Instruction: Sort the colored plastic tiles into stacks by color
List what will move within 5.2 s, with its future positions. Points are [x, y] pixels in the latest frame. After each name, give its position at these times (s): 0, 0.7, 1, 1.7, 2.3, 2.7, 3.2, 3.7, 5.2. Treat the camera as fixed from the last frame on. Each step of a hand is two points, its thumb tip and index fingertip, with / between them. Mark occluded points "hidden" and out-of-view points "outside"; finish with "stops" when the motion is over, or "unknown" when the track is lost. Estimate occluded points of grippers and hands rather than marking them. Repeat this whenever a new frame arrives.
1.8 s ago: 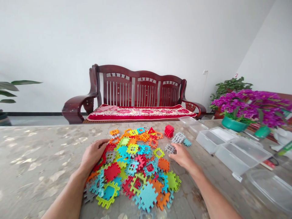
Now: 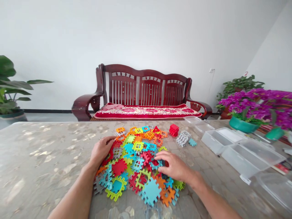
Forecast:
blue open-frame tile: [156, 164] [180, 150] [180, 150] [181, 154] [194, 141] [191, 142] [189, 139] [187, 136] [187, 139]
right hand: [159, 170]/[153, 160] [183, 145]/[180, 143] [181, 155]/[179, 145] [186, 158]/[181, 152] [195, 144]/[196, 139] [192, 146]/[192, 136] [186, 145]/[186, 136] [187, 144]/[186, 135] [188, 142]/[183, 135]

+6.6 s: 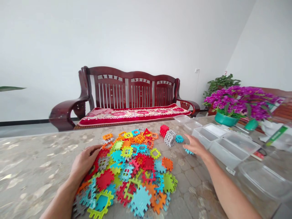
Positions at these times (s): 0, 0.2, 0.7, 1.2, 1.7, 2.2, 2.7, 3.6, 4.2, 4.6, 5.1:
light blue solid tile: [188, 150] [187, 147] [185, 145] stops
orange solid tile: [167, 164] [167, 164] [167, 164] [167, 163] [167, 155] [168, 155] [170, 155] stops
red open-frame tile: hidden hidden hidden hidden hidden hidden hidden [147, 148] [152, 146] [152, 147] [163, 125]
right hand: [185, 145]/[183, 135] [189, 151]/[187, 140] [184, 146]/[186, 140] [172, 164]/[166, 155] [171, 160]/[165, 156] [171, 158]/[170, 148] [171, 157]/[169, 154] [150, 149]/[146, 145] [155, 151]/[153, 145] [155, 153]/[151, 145] [163, 127]/[165, 122]

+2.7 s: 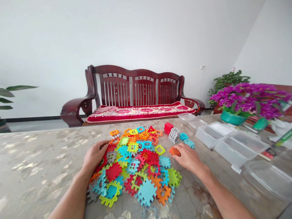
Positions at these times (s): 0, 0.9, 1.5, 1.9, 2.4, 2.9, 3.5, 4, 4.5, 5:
red open-frame tile: hidden [152, 144] [157, 143] [157, 143] [168, 122] [166, 123] stops
red solid tile: [154, 159] [154, 159] [154, 159] [154, 159] [154, 159] [154, 159] [154, 159] [154, 159] [148, 145] [148, 145]
right hand: [175, 154]/[173, 150] [155, 145]/[151, 141] [160, 147]/[158, 142] [160, 149]/[155, 142] [167, 125]/[169, 120] [165, 126]/[163, 122] [152, 136]/[150, 133] [158, 158]/[155, 152] [155, 147]/[152, 145] [150, 150]/[148, 140]

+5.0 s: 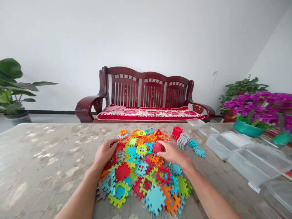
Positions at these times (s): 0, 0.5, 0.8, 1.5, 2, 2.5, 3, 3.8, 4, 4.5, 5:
red solid tile: [157, 148] [157, 148] [172, 131] [178, 128] [178, 129] [178, 129] [178, 129] [178, 129] [178, 129] hidden hidden
red open-frame tile: [164, 175] [164, 175] [164, 175] [164, 175] [164, 175] [164, 175] [163, 174] [162, 148] [162, 149] [178, 127] [178, 129]
right hand: [158, 154]/[156, 143] [158, 154]/[155, 144] [169, 135]/[171, 127] [178, 128]/[180, 123] [159, 157]/[155, 146] [163, 144]/[162, 148] [166, 172]/[162, 167] [163, 155]/[160, 142] [164, 155]/[160, 145] [177, 130]/[178, 124] [186, 128]/[187, 123]

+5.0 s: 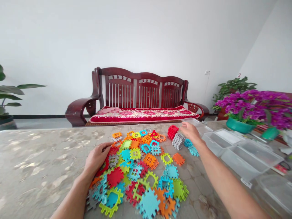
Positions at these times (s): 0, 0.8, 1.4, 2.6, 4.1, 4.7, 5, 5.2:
blue open-frame tile: [188, 143] [188, 144] [192, 159] stops
light blue solid tile: [194, 151] [193, 152] [201, 172] [200, 169] stops
stack of gray tiles: [178, 141] [178, 141] [178, 141] [187, 137] stops
left hand: [109, 146]/[113, 145] [109, 146]/[112, 144] [109, 146]/[112, 144] [109, 146]/[113, 144] [109, 147]/[113, 144] [114, 146]/[117, 143] stops
right hand: [181, 128]/[182, 123] [189, 146]/[182, 140] [186, 155]/[188, 144] [184, 143]/[194, 133] [172, 143]/[168, 137] [159, 144]/[155, 140] [158, 144]/[155, 143] [159, 142]/[156, 142]

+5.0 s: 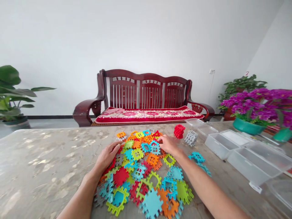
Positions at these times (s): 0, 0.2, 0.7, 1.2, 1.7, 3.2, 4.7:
red lattice tile: [147, 168] [147, 168] [146, 167] [147, 159] [169, 130] [181, 128] [181, 128]
light blue solid tile: [152, 204] [152, 204] [152, 204] [152, 204] [152, 204] [150, 206] [150, 180]
right hand: [161, 144]/[158, 143] [163, 142]/[159, 142] [149, 178]/[142, 162] [150, 166]/[146, 154] [170, 133]/[170, 127] outside/[149, 190] [154, 199]/[151, 174]

